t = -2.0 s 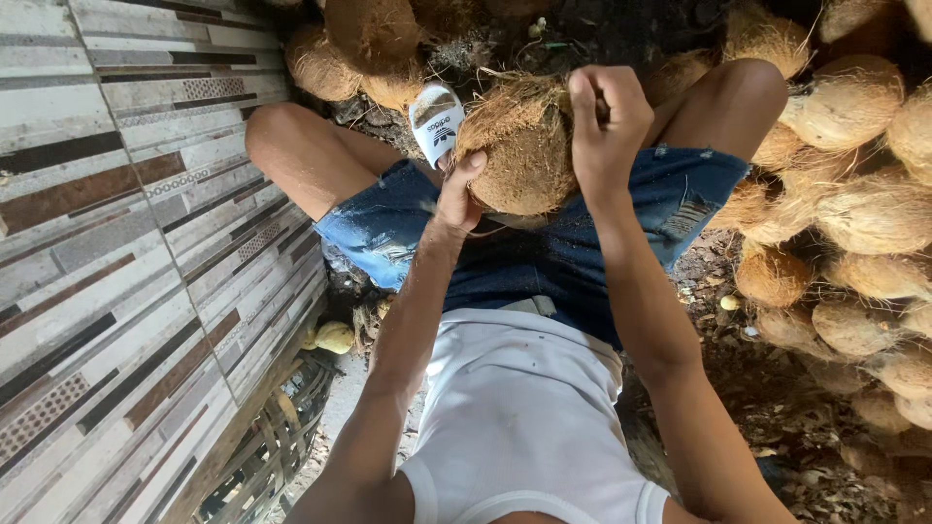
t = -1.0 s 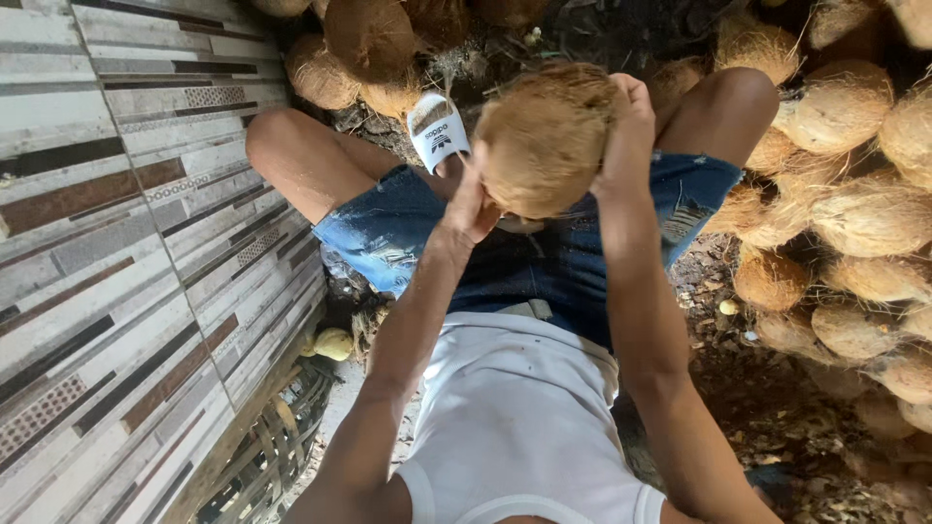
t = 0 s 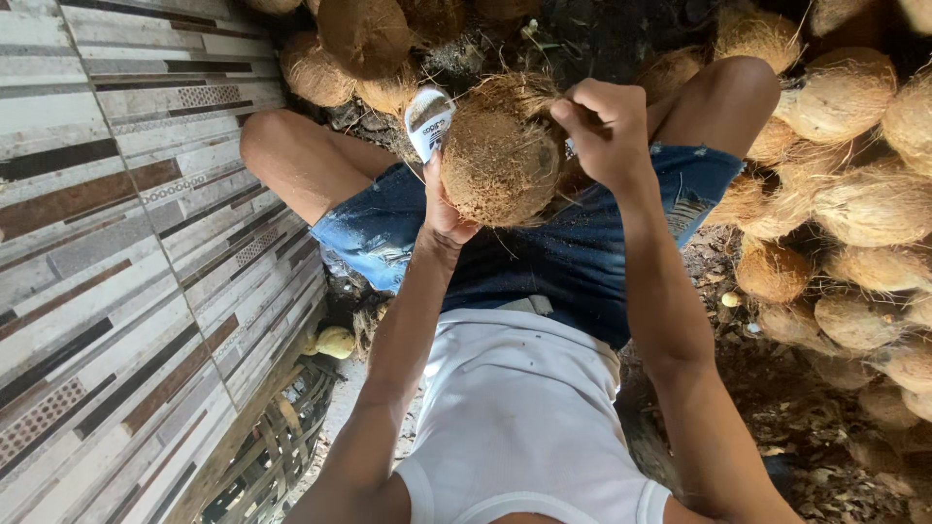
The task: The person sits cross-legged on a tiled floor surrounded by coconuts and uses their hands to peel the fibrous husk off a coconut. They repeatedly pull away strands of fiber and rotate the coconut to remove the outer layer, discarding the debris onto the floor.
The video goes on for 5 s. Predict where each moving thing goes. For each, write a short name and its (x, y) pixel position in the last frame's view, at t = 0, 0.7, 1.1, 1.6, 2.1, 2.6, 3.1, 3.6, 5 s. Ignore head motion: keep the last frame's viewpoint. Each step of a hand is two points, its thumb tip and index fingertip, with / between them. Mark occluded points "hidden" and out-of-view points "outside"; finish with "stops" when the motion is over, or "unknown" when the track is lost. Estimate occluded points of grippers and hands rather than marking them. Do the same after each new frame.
clump of husk fibers: hidden hidden hidden hidden hidden (583, 122) (586, 109) (603, 109) (595, 127)
left hand: (437, 163)/(473, 141) (429, 163)/(470, 143) (438, 168)/(477, 148) (423, 163)/(474, 139) (433, 160)/(476, 142) (436, 158)/(476, 140) (430, 159)/(481, 141) (431, 163)/(492, 136) (443, 167)/(479, 143)
right hand: (558, 115)/(584, 142) (541, 112)/(579, 139) (558, 125)/(590, 156) (582, 89)/(574, 68) (541, 107)/(556, 136) (590, 89)/(589, 107) (552, 121)/(577, 146) (612, 74)/(603, 95) (604, 89)/(589, 120)

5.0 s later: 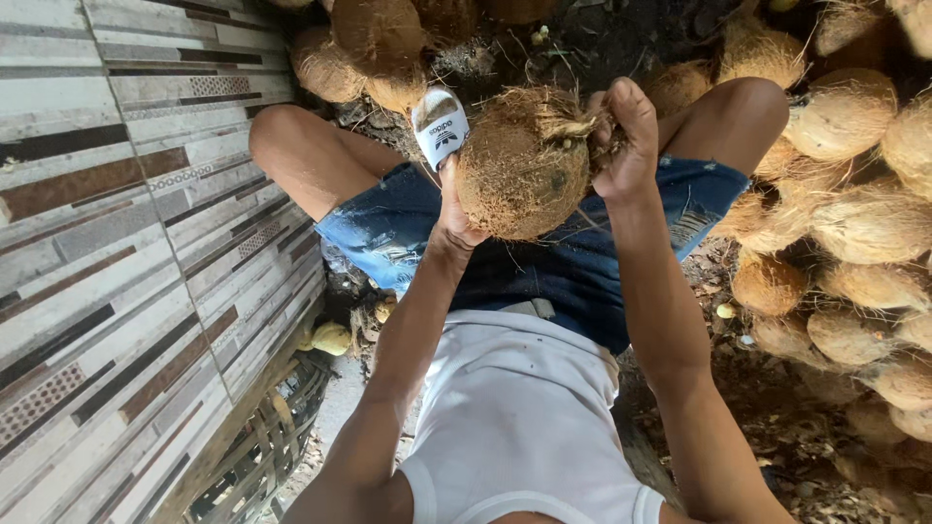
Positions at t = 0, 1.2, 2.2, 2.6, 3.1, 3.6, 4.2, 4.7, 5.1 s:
brown fibrous coconut: (521, 164) (516, 171) (512, 167) (509, 170) (507, 172) (502, 177) (493, 180) (469, 179) (450, 154)
clump of husk fibers: (607, 134) (610, 123) (601, 122) (586, 146) (597, 133) (593, 140) (595, 105) (640, 33) (562, 24)
left hand: (453, 167)/(488, 145) (449, 160)/(490, 138) (448, 164)/(486, 144) (449, 164)/(489, 139) (442, 171)/(481, 151) (441, 168)/(472, 147) (428, 171)/(463, 152) (404, 174)/(447, 144) (427, 143)/(419, 150)
right hand: (619, 97)/(601, 127) (633, 87)/(627, 113) (572, 115)/(572, 126) (578, 103)/(578, 121) (553, 132)/(559, 133) (613, 91)/(611, 109) (640, 61)/(618, 67) outside/(645, 20) outside/(562, 6)

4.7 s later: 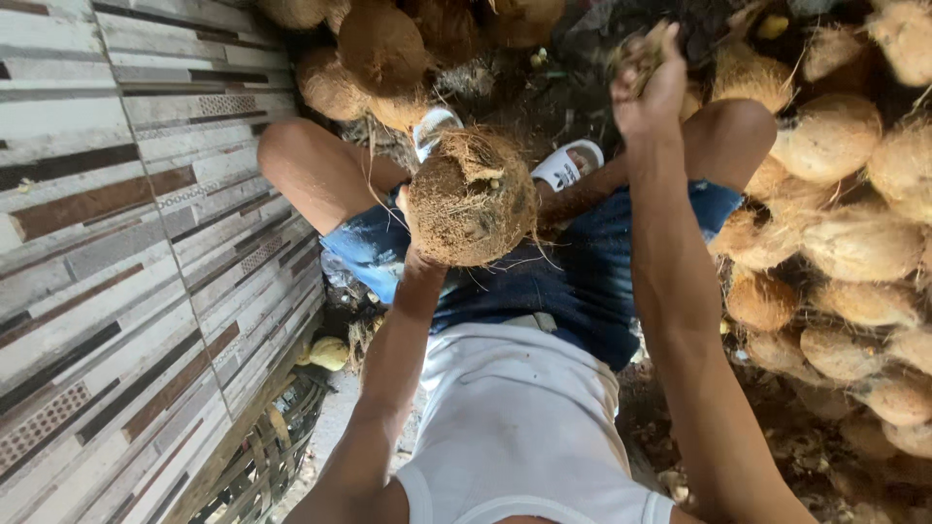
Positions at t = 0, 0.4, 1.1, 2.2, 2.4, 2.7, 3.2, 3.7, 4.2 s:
brown fibrous coconut: (470, 198) (452, 173) (475, 193) (499, 183) (502, 182) (497, 180) (511, 205) (521, 201) (522, 191)
clump of husk fibers: (635, 63) (560, 53) outside hidden hidden hidden hidden hidden hidden
left hand: (407, 193)/(449, 165) (429, 162)/(422, 170) (423, 186)/(452, 167) (443, 178)/(484, 160) (442, 170)/(483, 163) (421, 165)/(482, 164) (449, 211)/(497, 180) (455, 177)/(499, 171) (455, 169)/(495, 163)
right hand: (674, 30)/(640, 51) (571, 21)/(561, 36) outside (522, 5)/(527, 22) (573, 66)/(573, 90) (596, 140)/(591, 157) (561, 180)/(561, 161) (575, 176)/(591, 162) (581, 165)/(600, 162)

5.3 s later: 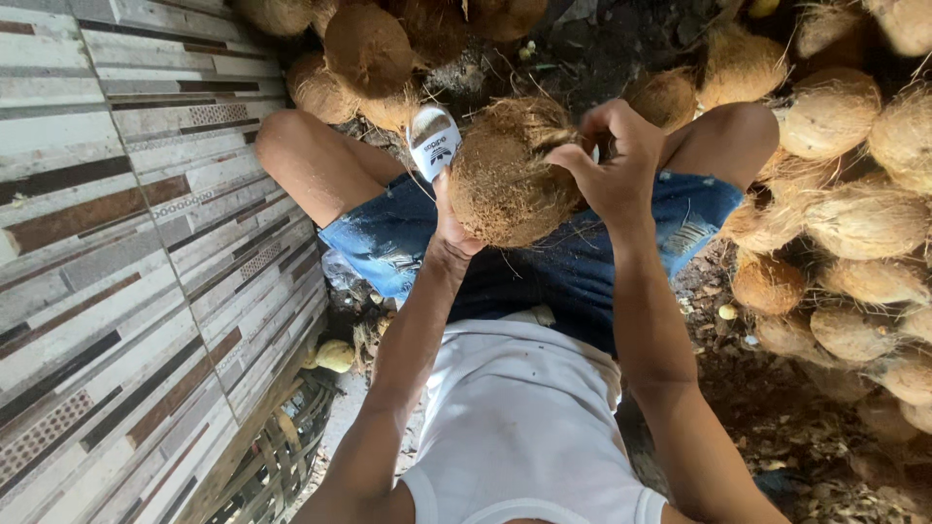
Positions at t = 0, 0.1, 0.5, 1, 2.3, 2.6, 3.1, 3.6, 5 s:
left hand: (447, 175)/(484, 153) (448, 179)/(483, 154) (449, 163)/(489, 154) (445, 155)/(492, 149) (471, 192)/(470, 149) (448, 176)/(489, 147) (444, 177)/(485, 152) (449, 180)/(468, 155) (454, 169)/(513, 149)
right hand: (555, 150)/(579, 147) (545, 144)/(573, 147) (548, 139)/(572, 166) (553, 138)/(590, 169) (586, 136)/(604, 182) (601, 126)/(620, 166) (553, 157)/(572, 134) (554, 153)/(571, 169) (549, 176)/(601, 183)

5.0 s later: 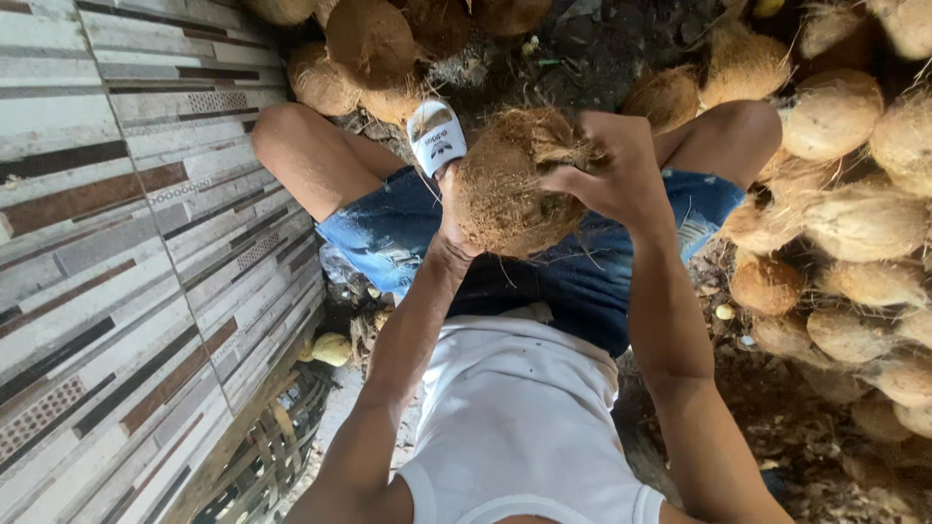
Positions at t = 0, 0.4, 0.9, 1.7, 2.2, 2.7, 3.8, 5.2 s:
brown fibrous coconut: (521, 183) (525, 190) (539, 179) (506, 188) (501, 179) (500, 180) (507, 177) (508, 184)
clump of husk fibers: (590, 153) (601, 164) (638, 149) (595, 149) (589, 142) (596, 134) (597, 130) (603, 152)
left hand: (455, 164)/(514, 145) (461, 153)/(524, 143) (454, 148)/(523, 147) (433, 172)/(484, 161) (430, 180)/(475, 159) (431, 182)/(472, 160) (437, 179)/(485, 160) (439, 179)/(484, 160)
right hand: (549, 171)/(601, 179) (550, 162)/(605, 191) (605, 137)/(631, 188) (617, 125)/(637, 168) (554, 141)/(573, 137) (564, 136)/(570, 140) (568, 130)/(596, 156) (575, 137)/(597, 166)

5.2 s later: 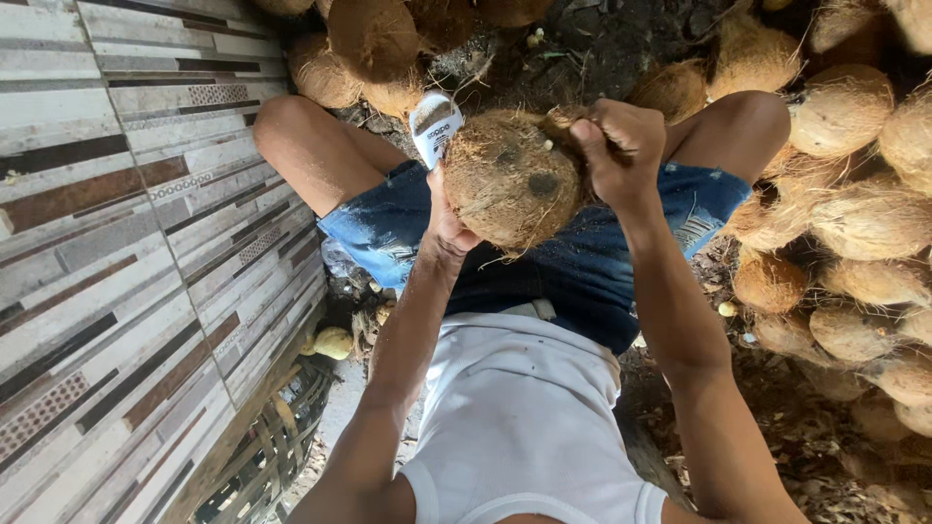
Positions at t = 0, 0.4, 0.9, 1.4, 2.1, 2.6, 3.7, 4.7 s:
clump of husk fibers: (612, 148) (596, 145) (628, 130) (607, 140) (597, 128) (596, 137) (614, 162) (608, 146)
left hand: (443, 173)/(488, 154) (438, 173)/(491, 154) (438, 174)/(483, 156) (436, 169)/(480, 152) (431, 172)/(482, 154) (440, 177)/(484, 153) (452, 170)/(467, 152) (431, 178)/(480, 160)
right hand: (583, 133)/(604, 162) (610, 117)/(619, 156) (598, 109)/(601, 105) (563, 123)/(585, 124) (565, 121)/(568, 124) (575, 120)/(579, 130) (577, 130)/(573, 131) (570, 143)/(574, 141)

